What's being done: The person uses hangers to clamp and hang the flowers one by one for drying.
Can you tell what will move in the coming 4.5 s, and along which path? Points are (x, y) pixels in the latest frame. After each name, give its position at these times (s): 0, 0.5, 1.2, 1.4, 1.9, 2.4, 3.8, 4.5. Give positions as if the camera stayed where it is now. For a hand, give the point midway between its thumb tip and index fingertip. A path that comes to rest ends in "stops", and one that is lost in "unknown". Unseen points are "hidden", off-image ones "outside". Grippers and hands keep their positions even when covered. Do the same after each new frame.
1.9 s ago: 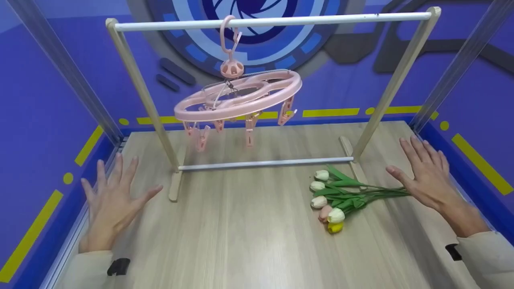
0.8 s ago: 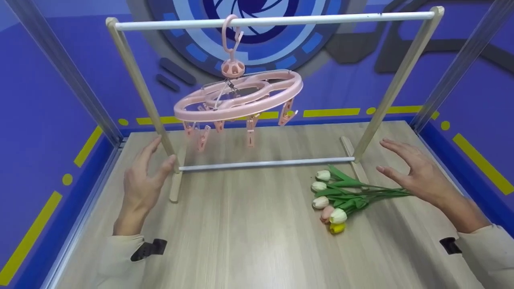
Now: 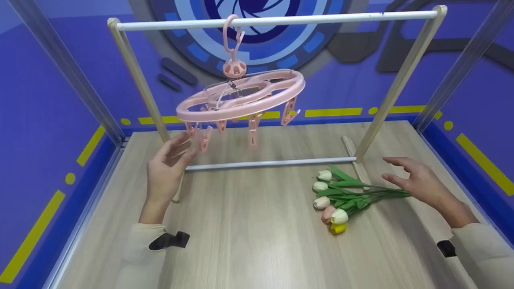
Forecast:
white tulip: (358, 184) (358, 184) (358, 185) (358, 184) (364, 175) (360, 172) (314, 165) (291, 165)
left hand: (195, 146) (204, 141) (207, 138) (207, 137) (212, 141) (214, 143) (236, 148) (248, 149)
right hand: (385, 170) (386, 181) (384, 191) (385, 191) (390, 183) (382, 178) (340, 167) (316, 165)

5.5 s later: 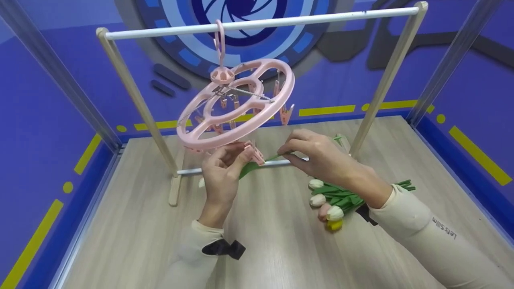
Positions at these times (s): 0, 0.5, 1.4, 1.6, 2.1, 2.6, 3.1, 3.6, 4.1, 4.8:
white tulip: (259, 162) (258, 162) (257, 164) (257, 165) (258, 165) (258, 165) (259, 164) (272, 160) (283, 155) (287, 153)
left hand: (253, 151) (255, 151) (258, 153) (257, 154) (256, 153) (258, 153) (257, 154) (236, 162) (225, 163) (242, 160)
right hand: (284, 162) (282, 161) (281, 162) (281, 163) (283, 163) (283, 163) (283, 164) (296, 159) (308, 153) (312, 151)

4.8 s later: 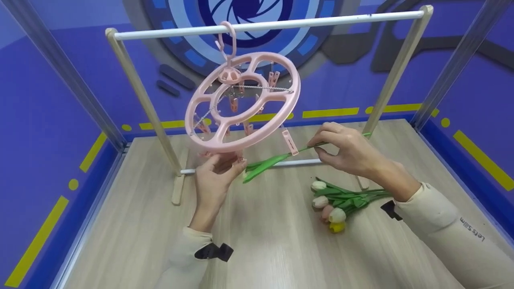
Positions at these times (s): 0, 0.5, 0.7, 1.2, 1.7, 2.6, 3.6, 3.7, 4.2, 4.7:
white tulip: (291, 154) (298, 151) (300, 150) (303, 149) (305, 150) (292, 143) (294, 137) stops
left hand: (245, 160) (243, 161) (238, 161) (232, 165) (234, 167) (240, 170) stops
right hand: (315, 153) (319, 151) (322, 150) (325, 146) (328, 143) (349, 126) (376, 159) (377, 167) (377, 190) (378, 197)

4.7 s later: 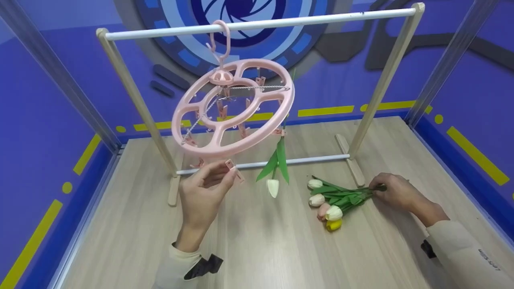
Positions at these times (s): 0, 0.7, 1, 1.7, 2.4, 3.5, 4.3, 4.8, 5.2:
pink tulip: (355, 193) (357, 188) (348, 182) (310, 186) (280, 179) (261, 179) (261, 179) (263, 178) (270, 174)
left hand: (236, 171) (236, 172) (238, 171) (244, 170) (249, 169) (254, 167) (254, 167) (243, 168) (224, 170)
right hand: (374, 194) (373, 186) (364, 182) (327, 183) (298, 177) (279, 176) (279, 177) (284, 175) (292, 172)

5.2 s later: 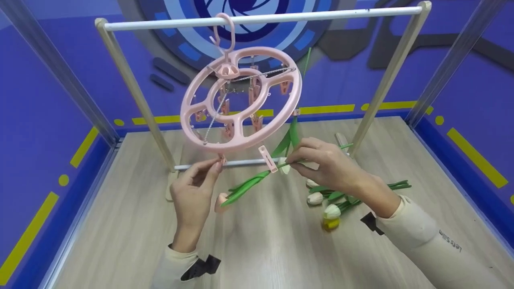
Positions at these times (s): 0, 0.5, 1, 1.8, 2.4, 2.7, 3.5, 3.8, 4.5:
pink tulip: (270, 172) (274, 170) (275, 170) (277, 167) (278, 161) (279, 153) (292, 147) stops
left hand: (223, 166) (224, 169) (227, 167) (225, 168) (226, 173) (235, 176) (247, 176) stops
right hand: (292, 170) (296, 169) (297, 168) (300, 168) (302, 163) (305, 159) (339, 165) (351, 170) (365, 191)

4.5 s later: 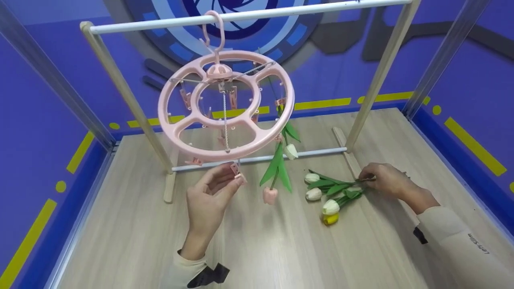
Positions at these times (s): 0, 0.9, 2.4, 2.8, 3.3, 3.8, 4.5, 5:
white tulip: (345, 182) (339, 168) (271, 181) (258, 183) stops
left hand: (241, 176) (240, 176) (244, 174) (247, 174) (250, 174) (248, 171) (220, 168) (202, 168)
right hand: (363, 184) (361, 171) (292, 177) (278, 178) (273, 179) (273, 181) (277, 179) (283, 177)

